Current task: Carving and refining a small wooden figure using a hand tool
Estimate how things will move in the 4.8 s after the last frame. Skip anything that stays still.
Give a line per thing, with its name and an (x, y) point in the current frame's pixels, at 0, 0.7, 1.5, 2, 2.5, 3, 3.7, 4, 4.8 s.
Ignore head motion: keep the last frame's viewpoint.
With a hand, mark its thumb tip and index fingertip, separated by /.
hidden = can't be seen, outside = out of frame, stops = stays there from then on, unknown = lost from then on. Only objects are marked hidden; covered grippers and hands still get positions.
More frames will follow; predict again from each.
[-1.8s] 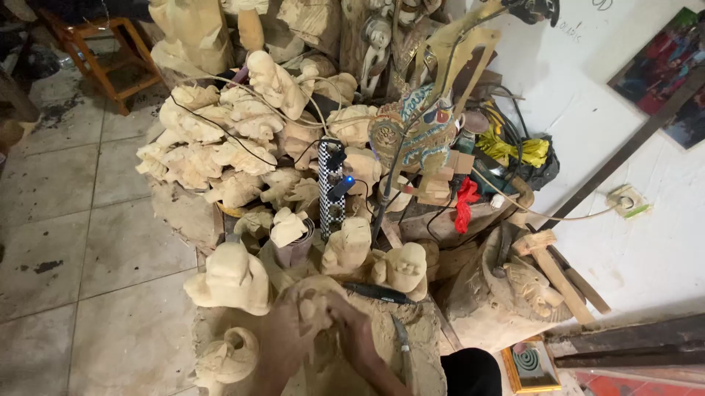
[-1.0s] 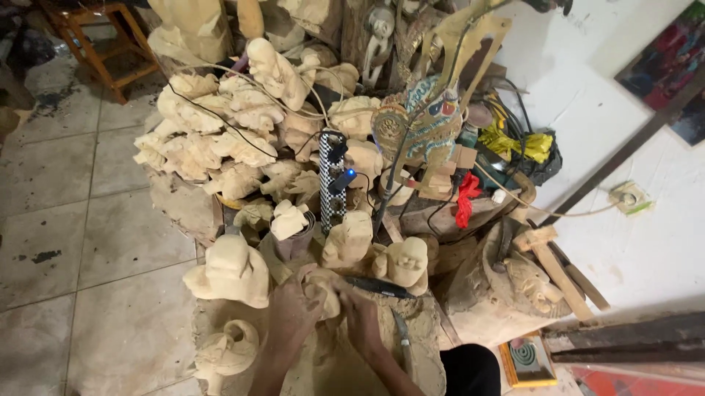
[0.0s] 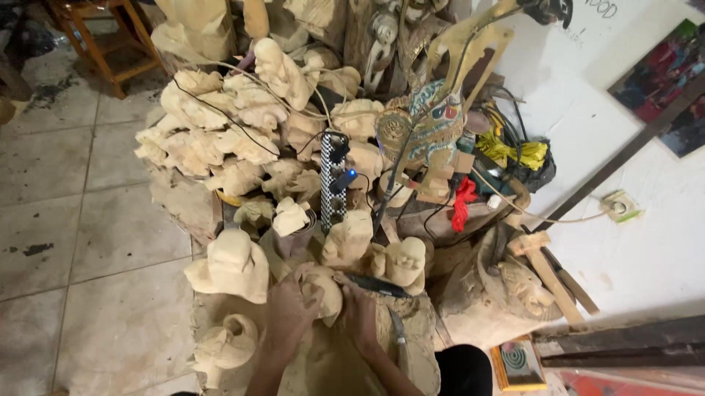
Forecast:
small folded piece of gray sandpaper: hidden (339, 279) (335, 276) hidden hidden hidden (341, 284) (333, 291) (359, 279)
left hand: (317, 291)/(314, 269) (316, 291)/(314, 264) (313, 297)/(304, 267) (326, 322)/(309, 279) (320, 314)/(319, 281) (327, 325)/(318, 272) (315, 315)/(287, 286) (317, 324)/(294, 280) (339, 318)/(318, 252)
right hand: (340, 297)/(332, 286) (345, 285)/(336, 276) (342, 280)/(332, 273) (316, 314)/(305, 307) (324, 299)/(319, 287) (350, 291)/(339, 294) (346, 296)/(334, 285) (335, 299)/(328, 294) (367, 281)/(360, 269)

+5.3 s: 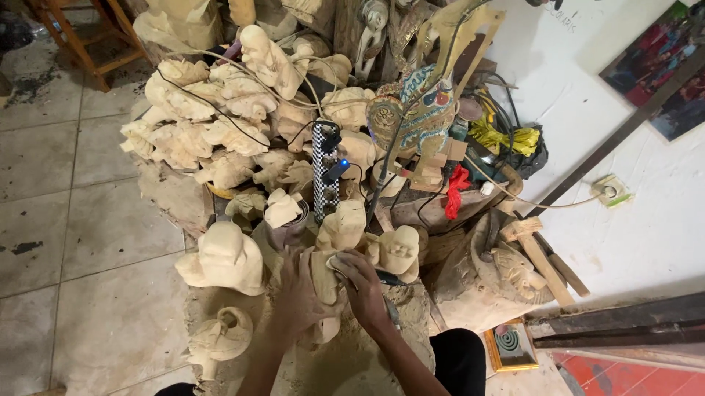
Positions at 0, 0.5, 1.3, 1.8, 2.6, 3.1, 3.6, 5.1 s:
small folded piece of gray sandpaper: (336, 264) (320, 265) (321, 270) (329, 261) (323, 265) (327, 261) hidden (310, 278)
left hand: (345, 303)/(312, 247) (345, 307)/(309, 252) (345, 307)/(303, 257) (343, 307)/(303, 258) (342, 306)/(303, 259) (339, 299)/(307, 256) (341, 302)/(296, 253) (343, 307)/(303, 257)
right hand: (336, 272)/(333, 259) (318, 280)/(318, 269) (323, 281)/(322, 270) (339, 273)/(322, 266) (322, 279)/(319, 271) (324, 274)/(320, 266) (328, 267)/(327, 275) (328, 278)/(320, 280)

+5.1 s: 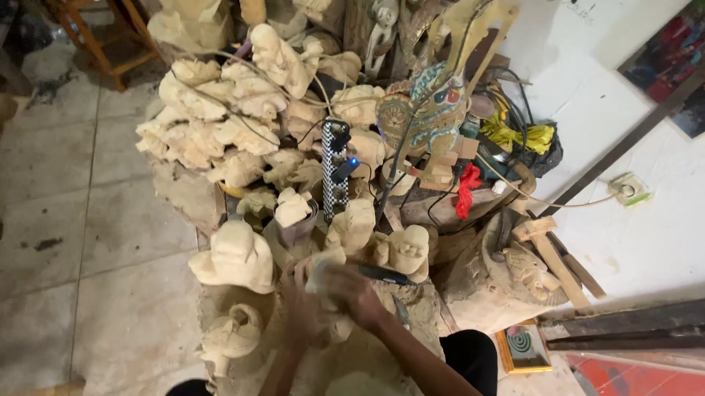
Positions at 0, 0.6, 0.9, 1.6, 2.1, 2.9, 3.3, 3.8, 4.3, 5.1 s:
small folded piece of gray sandpaper: (317, 276) (341, 257) (336, 255) (324, 272) (318, 273) (351, 271) (334, 285) (341, 274) (339, 271) (352, 266)
left hand: (350, 306)/(310, 256) (342, 309)/(302, 261) (340, 310)/(301, 262) (343, 309)/(301, 263) (345, 307)/(305, 258) (353, 320)/(326, 254) (337, 315)/(309, 257) (341, 317)/(315, 259) (341, 315)/(313, 262) (335, 328)/(304, 259)
right hand: (335, 277)/(327, 279) (344, 270)/(334, 272) (345, 270)/(328, 266) (332, 285)/(322, 278) (327, 283)/(320, 276) (354, 272)/(348, 264) (333, 292)/(327, 284) (334, 292)/(327, 279) (340, 286)/(329, 278) (355, 270)/(348, 262)

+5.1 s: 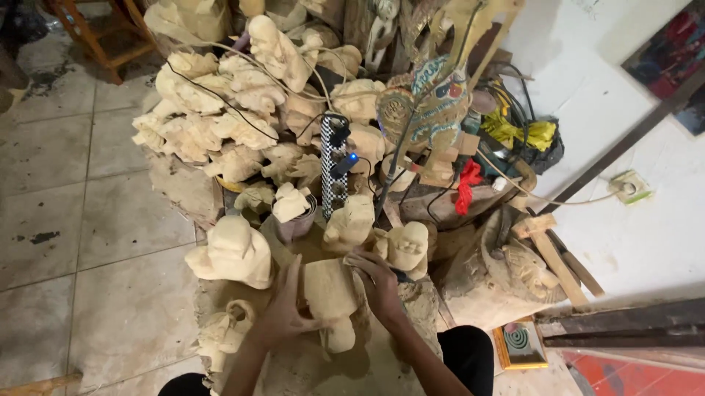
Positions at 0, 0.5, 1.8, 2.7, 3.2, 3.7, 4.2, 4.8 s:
left hand: (333, 323)/(302, 254) (311, 312)/(304, 266) (343, 289)/(318, 251) (337, 287)/(317, 256) stops
right hand: (353, 265)/(346, 257) (342, 288)/(338, 277) (337, 282)/(333, 265) (342, 276)/(338, 259) (344, 272)/(338, 257) (342, 269)/(334, 256) (343, 273)/(338, 259) (345, 283)/(339, 271)

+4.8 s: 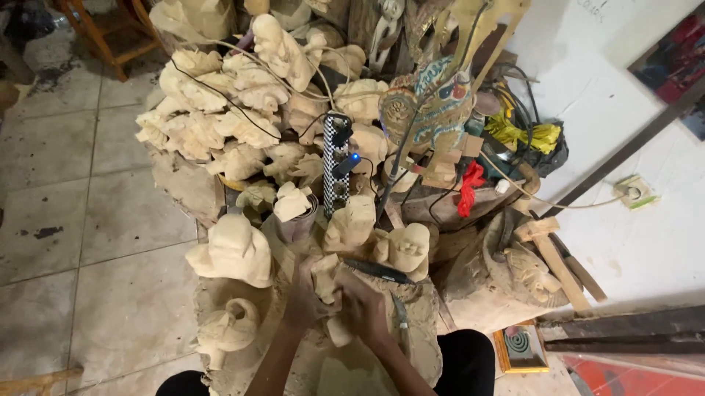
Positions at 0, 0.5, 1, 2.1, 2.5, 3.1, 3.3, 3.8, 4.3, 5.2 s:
small folded piece of gray sandpaper: hidden hidden hidden hidden hidden hidden hidden (347, 276) (340, 265) (350, 250)
left hand: (339, 288)/(319, 254) (341, 289)/(321, 258) (339, 293)/(316, 258) (333, 295)/(313, 261) (332, 291)/(314, 259) (332, 291)/(314, 272) (337, 289)/(313, 269) (340, 304)/(312, 254) (338, 293)/(323, 245) (354, 285)/(329, 237)
right hand: (345, 286)/(340, 274) (358, 283)/(355, 269) (352, 289)/(345, 276) (344, 291)/(342, 274) (339, 291)/(333, 279) (350, 286)/(343, 274) (357, 281)/(344, 271) (351, 276)/(344, 264) (339, 279)/(333, 266) (352, 263)/(345, 261)

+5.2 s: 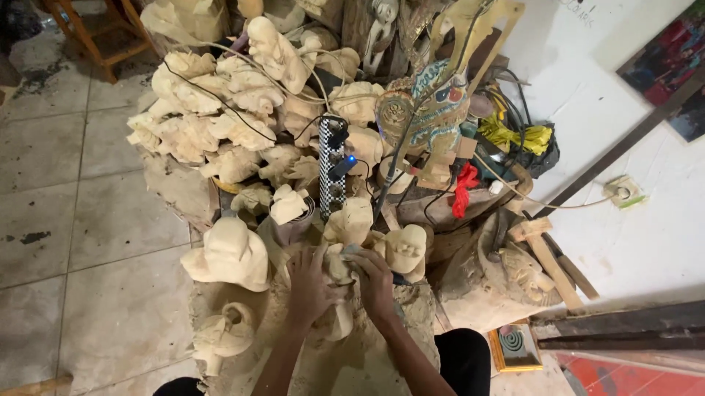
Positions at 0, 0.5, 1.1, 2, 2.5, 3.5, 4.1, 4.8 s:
small pale carved wooden figure: (337, 286) (336, 286) (327, 290) (324, 299) (324, 299) (316, 290) stops
small folded piece of gray sandpaper: (349, 253) (358, 257) (370, 263) (333, 268) (328, 272) (319, 279) (314, 272) (331, 267)
left hand: (353, 288)/(328, 240) (351, 286)/(328, 243) (338, 295)/(310, 253) (336, 299)/(309, 257) (309, 273)/(306, 264) (341, 310)/(300, 246) (333, 305)/(301, 251) (339, 302)/(304, 249)
right hand: (352, 266)/(344, 264) (354, 266)/(348, 254) (363, 268)/(355, 258) (335, 285)/(330, 265) (346, 273)/(340, 283) (326, 286)/(315, 282) (320, 282)/(315, 279) (331, 283)/(327, 265)

